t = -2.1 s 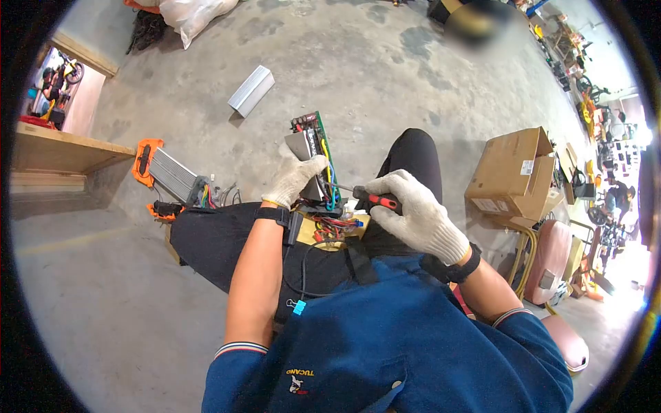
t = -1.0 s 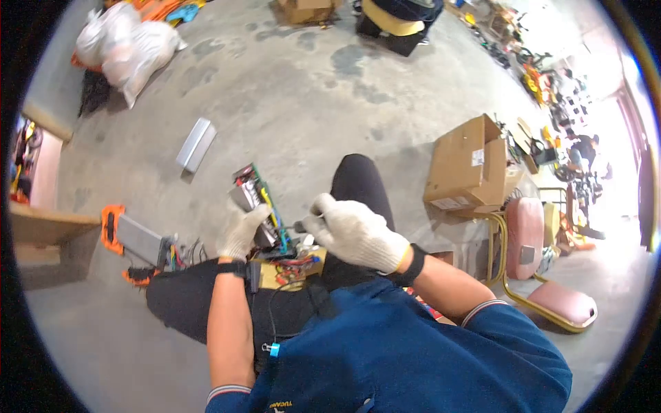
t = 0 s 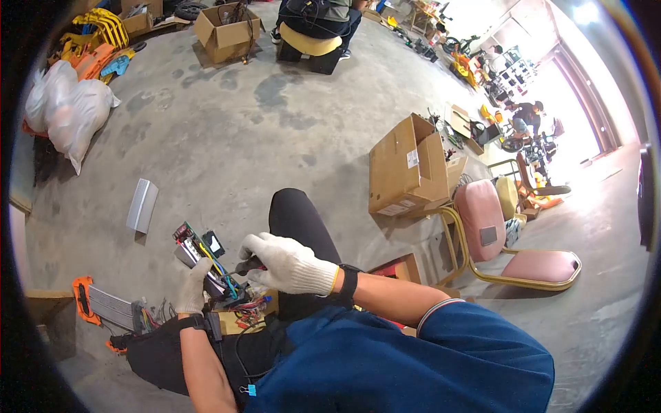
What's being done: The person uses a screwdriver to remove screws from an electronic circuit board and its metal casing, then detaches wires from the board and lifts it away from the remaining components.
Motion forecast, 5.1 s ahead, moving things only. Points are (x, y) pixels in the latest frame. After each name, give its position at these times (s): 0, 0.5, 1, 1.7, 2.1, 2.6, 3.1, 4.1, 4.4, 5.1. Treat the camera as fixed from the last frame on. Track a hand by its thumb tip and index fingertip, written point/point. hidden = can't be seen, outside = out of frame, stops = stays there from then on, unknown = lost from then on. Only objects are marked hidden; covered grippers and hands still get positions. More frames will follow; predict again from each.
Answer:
red and black screwdriver: (246, 267) (243, 266) (238, 266) (236, 266) (236, 266) (235, 264) (240, 260) (234, 268) (240, 260) (248, 247)
green circuit board with metal plate and wires: (208, 263) (204, 261) (205, 260) (204, 260) (211, 256) (205, 259) (204, 249) (206, 253) (208, 249) (210, 247)
left hand: (207, 260)/(200, 252) (209, 260)/(208, 252) (209, 257)/(193, 250) (209, 259)/(193, 250) (217, 255)/(217, 256) (208, 261)/(182, 256) (216, 259)/(190, 257) (211, 259)/(182, 258) (214, 257)/(191, 257) (215, 253)/(192, 255)
right hand: (250, 275)/(249, 255) (250, 259)/(248, 247) (245, 261)/(245, 247) (242, 254)/(243, 247) (242, 254)/(240, 236) (243, 248)/(242, 241) (239, 242)/(241, 236) (235, 254)/(234, 245) (244, 245)/(241, 240) (256, 233)/(252, 226)

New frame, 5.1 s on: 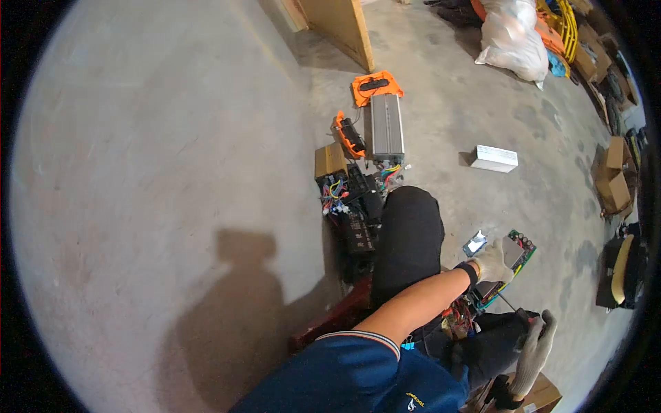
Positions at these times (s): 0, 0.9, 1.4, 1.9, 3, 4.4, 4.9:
left hand: (506, 275)/(493, 243) (510, 279)/(504, 254) (510, 275)/(510, 262) (513, 282)/(510, 264) (515, 277)/(514, 262) (513, 275)/(512, 269) (514, 279)/(508, 254)

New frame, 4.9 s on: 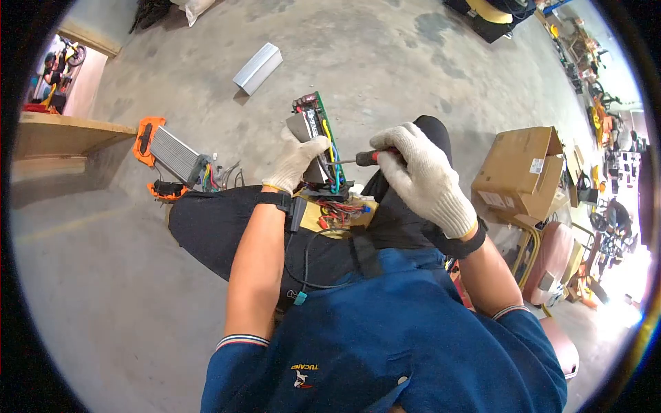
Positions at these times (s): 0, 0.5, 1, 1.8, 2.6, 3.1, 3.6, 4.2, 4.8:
red and black screwdriver: (369, 158) (370, 159) (368, 157) (387, 131) (377, 159) (365, 168) (363, 168) (364, 170) (375, 167)
left hand: (328, 141)/(307, 128) (325, 140)/(317, 137) (325, 141)/(308, 128) (326, 142)/(308, 131) (326, 143)/(306, 129) (323, 139)/(319, 133) (323, 139)/(317, 131) stops
right hand: (383, 161)/(379, 142) (377, 164)/(379, 145) (390, 165)/(383, 146) (409, 140)/(412, 119) (406, 166)/(404, 143) (384, 179)/(379, 157) (378, 178)/(376, 157) (377, 180)/(374, 164) (377, 167)/(383, 146)

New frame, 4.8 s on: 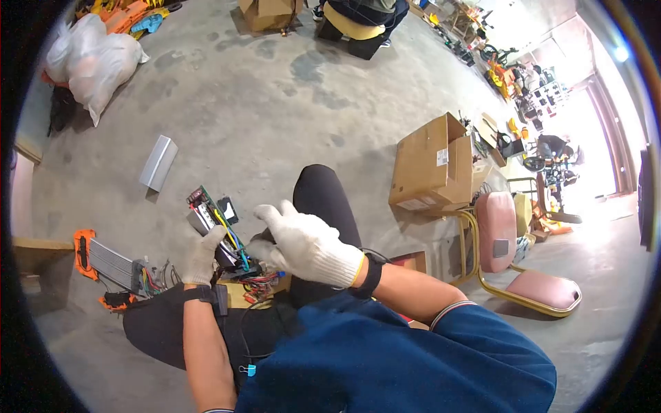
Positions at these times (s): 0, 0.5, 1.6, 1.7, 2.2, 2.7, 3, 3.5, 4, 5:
left hand: (219, 229)/(211, 219) (220, 229)/(214, 218) (225, 229)/(215, 222) (224, 226)/(225, 223) (225, 227)/(218, 223) (224, 226)/(209, 215) (222, 225)/(218, 218) (226, 227)/(209, 217) (221, 224)/(217, 220) (225, 228)/(208, 216)
right hand: (261, 244)/(261, 223) (263, 241)/(263, 228) (257, 241)/(263, 219) (260, 244)/(260, 228) (269, 253)/(257, 237) (264, 239)/(265, 225) (260, 246)/(255, 235) (266, 246)/(260, 229) (256, 257)/(254, 239) (262, 249)/(254, 231)

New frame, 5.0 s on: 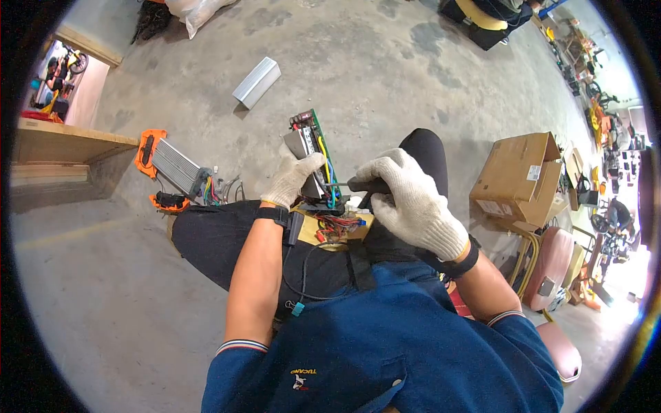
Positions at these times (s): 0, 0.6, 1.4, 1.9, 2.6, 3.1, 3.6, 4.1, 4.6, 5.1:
left hand: (324, 158)/(305, 142) (323, 157)/(305, 143) (312, 160)/(311, 159) (312, 156)/(310, 153) (320, 163)/(314, 154) (319, 162)/(310, 155) (323, 162)/(319, 150) (324, 159)/(309, 144) stops

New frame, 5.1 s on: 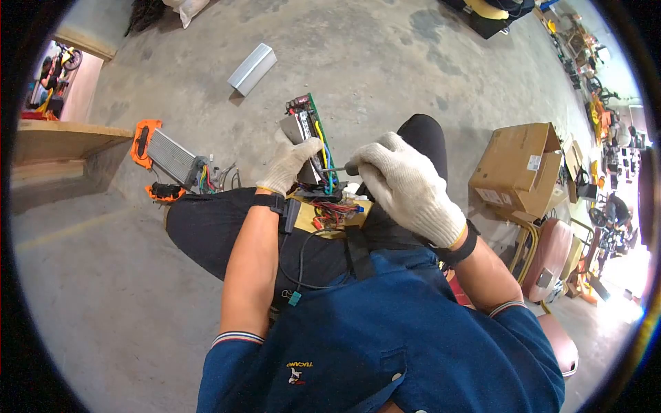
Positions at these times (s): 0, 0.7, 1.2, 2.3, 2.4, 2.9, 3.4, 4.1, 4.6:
red and black screwdriver: (352, 168) (355, 167) (357, 168) (350, 163) (355, 161) (330, 178) (342, 175) stops
green circuit board with metal plate and wires: (310, 144) (310, 143) (310, 143) (310, 135) (310, 132) (297, 145) stops
left hand: (320, 142)/(303, 129) (320, 143)/(305, 129) (319, 141)/(309, 133) (315, 144)/(284, 135) (314, 141)/(284, 133) (301, 142)/(285, 130) (301, 146)/(287, 139) (302, 146)/(297, 138) (303, 146)/(291, 136)
right hand: (365, 173)/(365, 158) (370, 171)/(366, 156) (369, 173)/(365, 156) (360, 148)/(363, 135) (367, 152)/(363, 134) (349, 182)/(341, 160) (360, 185)/(354, 164) (355, 183)/(352, 165) (359, 188)/(348, 173)

